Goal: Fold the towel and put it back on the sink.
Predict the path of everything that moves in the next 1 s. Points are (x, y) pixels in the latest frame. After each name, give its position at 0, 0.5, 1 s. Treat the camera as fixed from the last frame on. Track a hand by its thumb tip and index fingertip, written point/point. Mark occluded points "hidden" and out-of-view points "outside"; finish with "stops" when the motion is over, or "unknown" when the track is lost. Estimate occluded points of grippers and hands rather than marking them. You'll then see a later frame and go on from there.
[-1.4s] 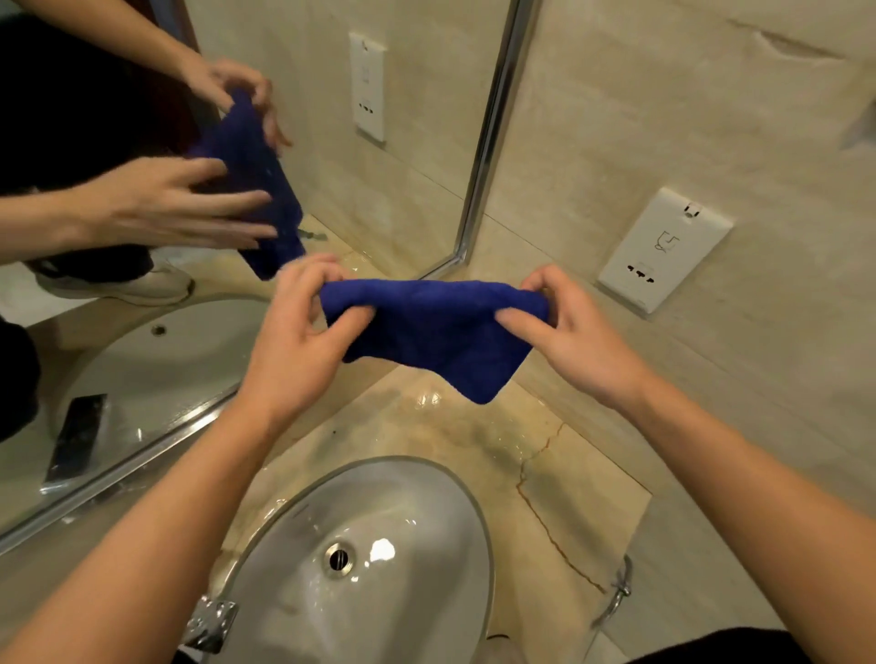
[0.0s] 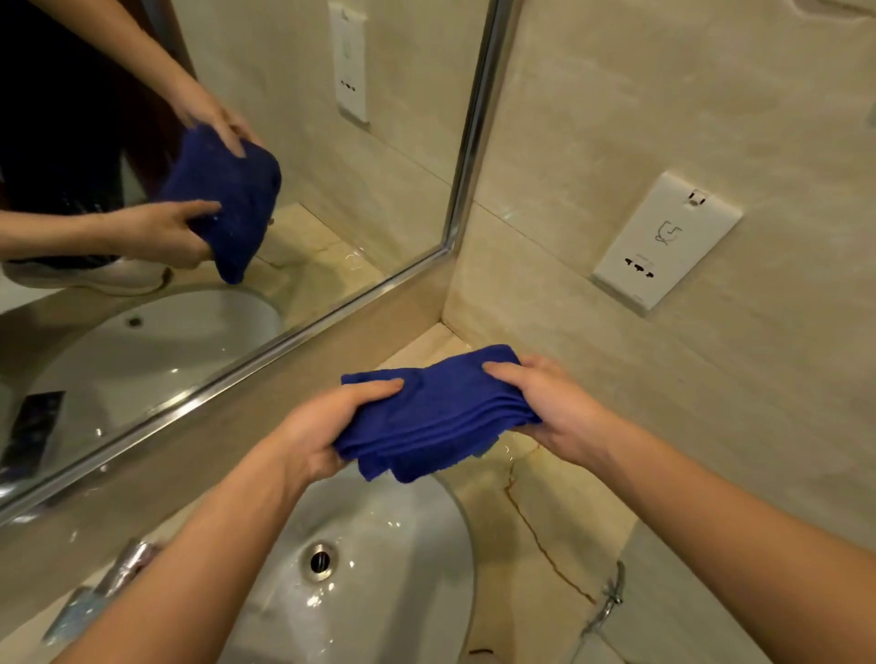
blue towel: (435, 411) (441, 379) (437, 418)
left hand: (404, 384)/(414, 387) (387, 381)/(395, 364) (393, 394)/(404, 390)
right hand: (482, 367)/(469, 369) (489, 362)/(483, 345) (462, 392)/(462, 395)

